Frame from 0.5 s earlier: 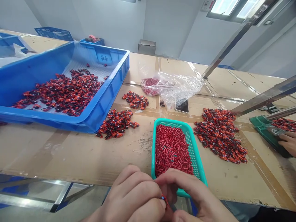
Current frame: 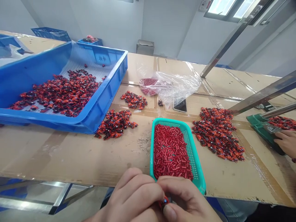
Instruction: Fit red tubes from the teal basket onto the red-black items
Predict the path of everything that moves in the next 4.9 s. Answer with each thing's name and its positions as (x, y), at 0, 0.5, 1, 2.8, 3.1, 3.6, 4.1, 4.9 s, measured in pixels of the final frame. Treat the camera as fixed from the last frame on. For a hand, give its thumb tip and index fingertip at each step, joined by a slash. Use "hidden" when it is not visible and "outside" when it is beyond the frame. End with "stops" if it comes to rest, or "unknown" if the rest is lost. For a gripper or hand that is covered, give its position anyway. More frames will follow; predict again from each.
red-black item: (164, 201) (218, 136) hidden hidden hidden hidden hidden hidden
red-black item: hidden hidden (146, 138) hidden (206, 138) hidden hidden hidden
red-black item: hidden hidden hidden hidden hidden (141, 130) (144, 163) (154, 180)
left hand: outside/(170, 215) (137, 124)/(138, 125) (145, 135)/(148, 134) unknown
right hand: (164, 215)/(150, 209) (209, 131)/(213, 133) (171, 155)/(168, 159) (172, 211)/(158, 190) (199, 138)/(201, 141) (177, 154)/(174, 153) (173, 154)/(171, 156) (156, 185)/(158, 189)

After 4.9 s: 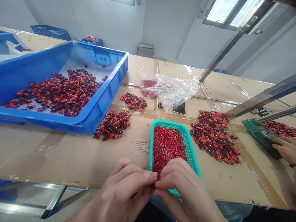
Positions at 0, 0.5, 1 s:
right hand: (156, 188)/(158, 191) outside unknown

